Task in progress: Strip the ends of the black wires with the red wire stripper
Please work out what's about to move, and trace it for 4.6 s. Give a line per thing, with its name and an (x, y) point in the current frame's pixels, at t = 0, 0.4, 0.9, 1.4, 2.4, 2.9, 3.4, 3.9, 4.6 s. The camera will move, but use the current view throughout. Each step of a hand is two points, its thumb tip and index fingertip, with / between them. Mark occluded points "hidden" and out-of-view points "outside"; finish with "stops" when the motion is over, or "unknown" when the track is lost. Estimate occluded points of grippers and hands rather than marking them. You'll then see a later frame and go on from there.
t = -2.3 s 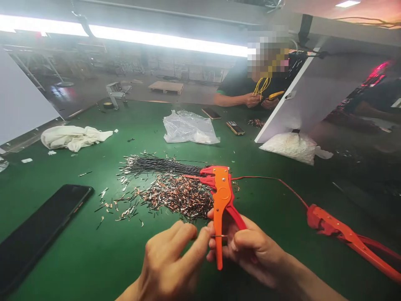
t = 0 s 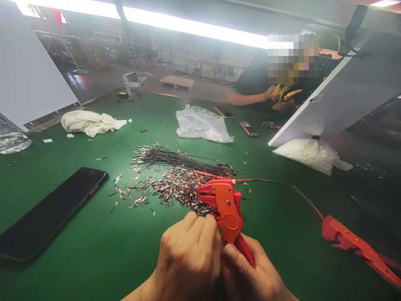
red and orange wire stripper: (231, 221) (253, 199) (250, 203) (247, 205) (243, 207) (254, 202) (254, 200) (249, 218) (237, 231)
short black wire: hidden (230, 225) hidden hidden (205, 198) (217, 231) (226, 243) (196, 189) (200, 189)
left hand: (212, 227)/(217, 248) (223, 232)/(231, 223) (232, 245)/(240, 233) (230, 245)/(233, 231) (211, 195)/(204, 200) (233, 246)/(231, 246) (252, 284)/(246, 288) (196, 184)/(192, 185) (195, 183)/(193, 186)
right hand: (227, 245)/(220, 257) (244, 227)/(232, 219) (238, 234)/(230, 225) (239, 239)/(231, 232) (245, 271)/(226, 237) (252, 265)/(229, 221) (257, 266)/(231, 213) (243, 268)/(229, 226) (237, 294)/(218, 245)

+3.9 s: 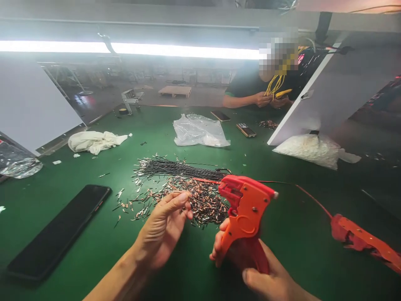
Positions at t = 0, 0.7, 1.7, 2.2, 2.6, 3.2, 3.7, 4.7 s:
red and orange wire stripper: (245, 224) (234, 239) (234, 241) (236, 237) (240, 230) (237, 228) (257, 204) (254, 219)
short black wire: (190, 199) (194, 199) (193, 198) (192, 200) (188, 198) (182, 195) (198, 208) (199, 208)
left hand: (189, 195)/(186, 195) (188, 193)/(187, 196) (190, 195)/(187, 196) (193, 196)/(188, 201) (193, 195)/(190, 200) (184, 188)/(182, 202) (209, 209)/(203, 222) (208, 207)/(202, 219)
right hand: (242, 277)/(225, 233) outside/(215, 255) (232, 292)/(216, 269) (235, 287)/(227, 281) (242, 266)/(235, 279) (249, 276)/(223, 264) (248, 239)/(234, 217) (265, 256)/(231, 229)

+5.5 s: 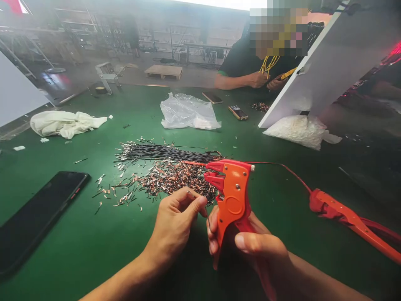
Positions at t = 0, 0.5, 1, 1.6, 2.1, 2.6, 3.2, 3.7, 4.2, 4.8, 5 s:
red and orange wire stripper: (234, 206) (235, 201) (236, 198) (237, 192) (238, 196) (243, 191) (224, 209) (235, 203) (218, 214) (219, 214) (217, 210)
short black wire: (198, 202) (193, 196) (179, 187) (203, 194) (210, 205) (200, 209) (186, 216) (194, 206) (200, 208) stops
left hand: (206, 197)/(202, 211) (203, 194)/(197, 208) (188, 182)/(182, 196) (201, 195)/(190, 211) (208, 202)/(204, 210) (182, 197)/(188, 201) (190, 208)/(191, 220) (193, 203)/(190, 224) (200, 208)/(199, 230) (201, 207)/(203, 224) (203, 207)/(205, 226)
right hand: (242, 245)/(215, 229) (238, 237)/(215, 223) (237, 235)/(216, 217) (235, 216)/(217, 194) (240, 226)/(219, 208) (245, 218)/(223, 204) (241, 267)/(209, 225) (240, 248)/(206, 213) (225, 252)/(203, 238) (214, 237)/(210, 249) (214, 230)/(217, 245)

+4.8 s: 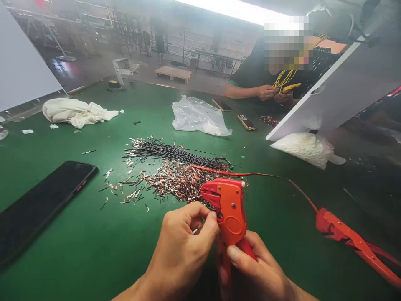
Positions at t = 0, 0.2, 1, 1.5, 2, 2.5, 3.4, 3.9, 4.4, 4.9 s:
red and orange wire stripper: (232, 224) (231, 219) (249, 217) (253, 224) (263, 205) (254, 230) (257, 234) (253, 238) (256, 222) (272, 201)
short black wire: (217, 216) (218, 216) (227, 235) (225, 227) (223, 219) (202, 198) (207, 200) (206, 201) (202, 195) (229, 219)
left hand: (217, 214)/(217, 232) (219, 214)/(218, 235) (216, 231)/(219, 231) (219, 239)/(221, 236) (214, 212)/(211, 224) (178, 204)/(183, 200) (188, 205)/(197, 207) (198, 204)/(205, 208) (197, 195)/(196, 206) (211, 219)/(221, 227)
right hand: (230, 248)/(221, 260) (232, 241)/(229, 256) (254, 253)/(225, 233) (261, 264)/(226, 239) (269, 246)/(236, 224) (272, 285)/(226, 263) (260, 283)/(229, 252) (263, 277)/(245, 285) (270, 262)/(239, 257) (250, 224)/(245, 211)

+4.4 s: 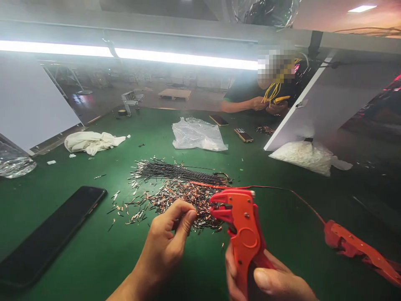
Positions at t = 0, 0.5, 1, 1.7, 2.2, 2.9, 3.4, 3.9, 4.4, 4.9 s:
red and orange wire stripper: (247, 238) (264, 216) (256, 220) (245, 231) (225, 243) (243, 216) (225, 219) (271, 211) (251, 204) (238, 217)
short black wire: (197, 213) (225, 236) (232, 247) (230, 252) hidden hidden hidden hidden hidden hidden
left hand: (192, 213)/(193, 224) (208, 237)/(217, 244) (213, 242)/(223, 252) (214, 251)/(223, 261) (219, 264)/(233, 276) (212, 264)/(214, 289) (214, 255)/(215, 276) (191, 219)/(197, 220) (180, 207)/(182, 203) (191, 226)/(201, 224)
right hand: (259, 278)/(235, 275) (244, 240)/(239, 227) (240, 249)/(237, 240) (241, 255)/(244, 256) (236, 251)/(231, 247) (249, 229)/(242, 217) (245, 232)/(234, 215) (249, 227)/(243, 216) (268, 256)/(235, 215) (259, 262)/(222, 254)

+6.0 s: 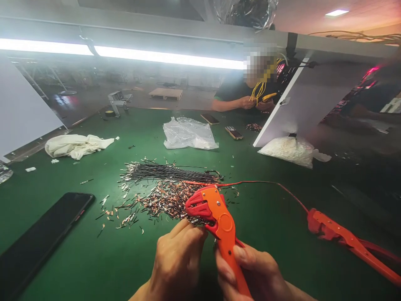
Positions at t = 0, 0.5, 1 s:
red and orange wire stripper: (225, 227) (228, 209) (230, 203)
left hand: (199, 235)/(209, 241) (189, 227)/(194, 240) (193, 231)/(196, 233)
right hand: (234, 244)/(229, 279) (234, 229)/(219, 244) (249, 221)/(223, 228)

